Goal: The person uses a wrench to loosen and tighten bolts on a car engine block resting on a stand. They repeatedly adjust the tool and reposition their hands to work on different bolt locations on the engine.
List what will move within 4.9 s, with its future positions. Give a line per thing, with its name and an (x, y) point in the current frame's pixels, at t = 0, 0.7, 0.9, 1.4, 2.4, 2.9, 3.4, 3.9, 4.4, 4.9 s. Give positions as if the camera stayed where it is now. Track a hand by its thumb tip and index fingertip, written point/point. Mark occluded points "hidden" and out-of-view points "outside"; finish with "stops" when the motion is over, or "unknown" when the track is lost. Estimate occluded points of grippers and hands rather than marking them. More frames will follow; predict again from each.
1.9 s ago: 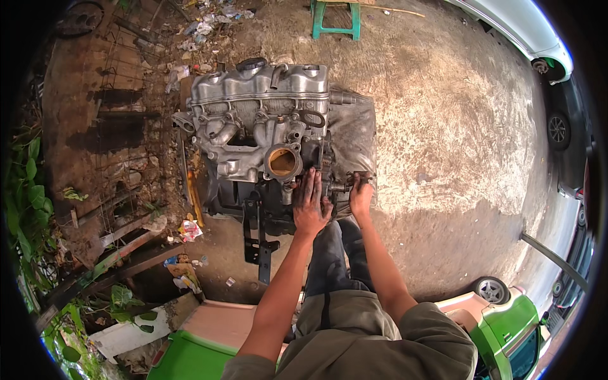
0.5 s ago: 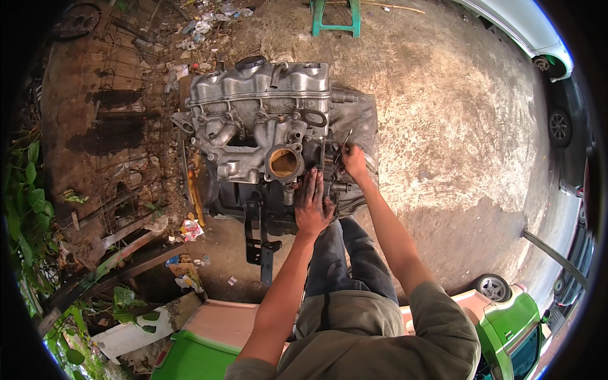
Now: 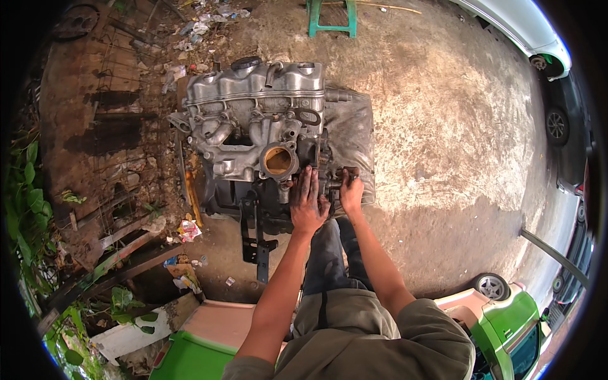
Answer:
silver combination wrench: (350, 173) (339, 150) (336, 148) (339, 155) (341, 148) (339, 146) (341, 140) (356, 170) (343, 144) (337, 146)
right hand: (346, 172)/(347, 171) (336, 146)/(334, 150) (333, 144)/(332, 152) (335, 153)/(338, 151) (336, 144)/(335, 154) (334, 143)/(335, 152) (336, 143)/(338, 144) (353, 167)/(352, 171) (338, 140)/(337, 150) (333, 142)/(331, 151)

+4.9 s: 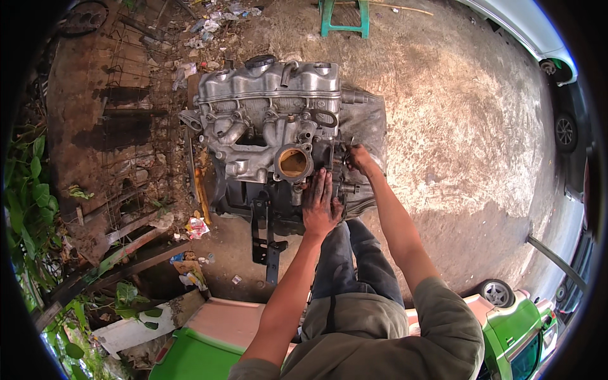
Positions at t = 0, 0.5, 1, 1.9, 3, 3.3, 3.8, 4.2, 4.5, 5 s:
silver combination wrench: (350, 148) (360, 188) (358, 147) (353, 144) (348, 160) (349, 161) (366, 152) (353, 143) (351, 142) (351, 167)
right hand: (345, 143)/(343, 152) (360, 177)/(359, 174) (356, 139)/(353, 148) (347, 143)/(347, 150) (341, 163)/(343, 168) (343, 161)/(346, 160) (363, 144)/(362, 152) (347, 141)/(350, 146) (344, 149)/(346, 148) (347, 170)/(350, 161)

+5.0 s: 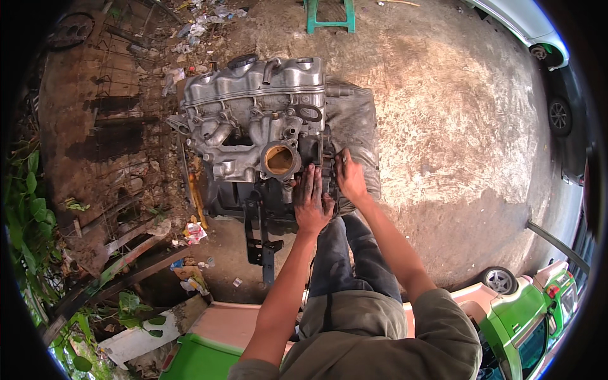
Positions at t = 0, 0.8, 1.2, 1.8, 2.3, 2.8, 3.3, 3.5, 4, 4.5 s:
silver combination wrench: (342, 161) (348, 144) (346, 136) (343, 186) (356, 150) (344, 135) (340, 180) (355, 185) (350, 145) (342, 133)
right hand: (338, 165)/(341, 156) (348, 131)/(351, 142) (339, 132)/(344, 140) (340, 178)/(342, 171) (360, 139)/(355, 150) (339, 135)/(345, 138) (340, 176)/(339, 165) (350, 181)/(351, 173) (351, 134)/(353, 141) (335, 136)/(340, 140)

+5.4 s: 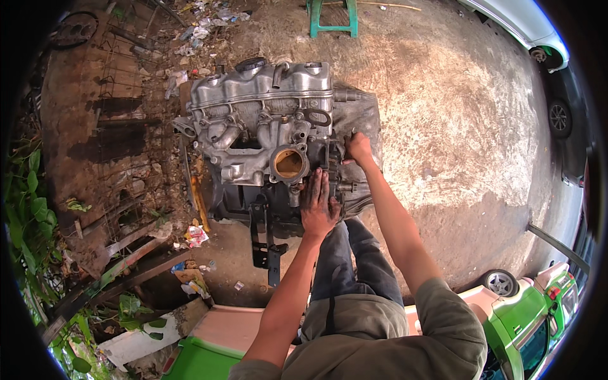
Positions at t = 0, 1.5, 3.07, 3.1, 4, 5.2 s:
silver combination wrench: (352, 140) (361, 152) (353, 152) (352, 151) (349, 166) (346, 145)
right hand: (345, 138)/(352, 141) (359, 143)/(361, 149) (353, 144)/(355, 150) (351, 143)/(354, 148) (345, 163)/(349, 154) (342, 140)/(340, 148)

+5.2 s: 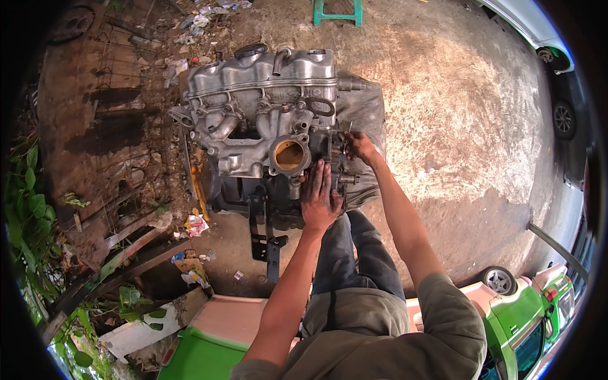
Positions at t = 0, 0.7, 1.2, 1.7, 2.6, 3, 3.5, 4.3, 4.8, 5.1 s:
silver combination wrench: (349, 135) (368, 166) (353, 137) (351, 136) (357, 168) (354, 153) (384, 156) (464, 191) (473, 131) (459, 58)
small dark bolt: hidden hidden hidden hidden hidden (343, 152) (369, 157) (448, 192) (458, 131) (442, 56)
left hand: (332, 192)/(324, 164) (332, 191)/(325, 163) (334, 191)/(326, 164) (333, 191)/(326, 163) (333, 191)/(325, 163) (331, 190)/(323, 163) (329, 186)/(324, 158) (447, 196)/(448, 184) (460, 132)/(454, 125) (441, 58)/(438, 56)
right hand: (345, 131)/(343, 138) (361, 160)/(362, 164) (349, 131)/(348, 140) (348, 131)/(346, 139) (354, 160)/(351, 164) (343, 151)/(341, 154) (372, 155)/(370, 157) (456, 191)/(449, 192) (465, 138)/(459, 137) (450, 57)/(446, 60)

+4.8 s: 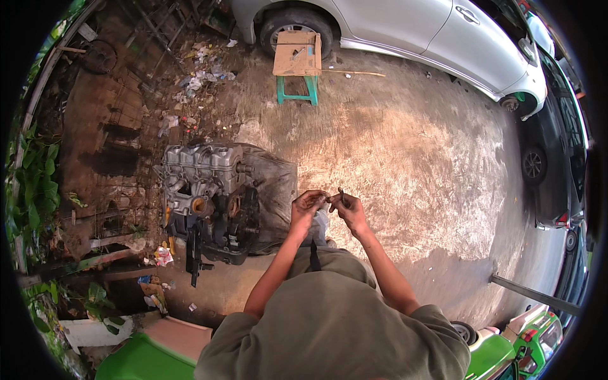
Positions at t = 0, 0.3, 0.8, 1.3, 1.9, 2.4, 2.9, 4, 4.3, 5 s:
silver combination wrench: (343, 197) (341, 138) (331, 81) (326, 47) (311, 68) (314, 63) (309, 38) (337, 125) (339, 161) (304, 222)
small dark bolt: (326, 198) (324, 140) (311, 88) (295, 58) (292, 64) (291, 65) (301, 50) (302, 144) (301, 177) (246, 233)
left hand: (324, 198)/(323, 193) (322, 142)/(321, 141) (310, 91)/(311, 88) (294, 61)/(294, 60) (293, 63)/(293, 64) (292, 64)/(293, 64) (302, 48)/(303, 49) (304, 139)/(303, 138) (300, 173)/(301, 174) (249, 230)/(256, 242)
right hand: (332, 202)/(330, 202) (330, 140)/(330, 142) (325, 80)/(322, 88) (322, 46)/(319, 52) (309, 64)/(305, 68) (313, 58)/(308, 63) (313, 29)/(307, 36) (339, 122)/(335, 126) (343, 156)/(338, 159) (305, 216)/(302, 221)

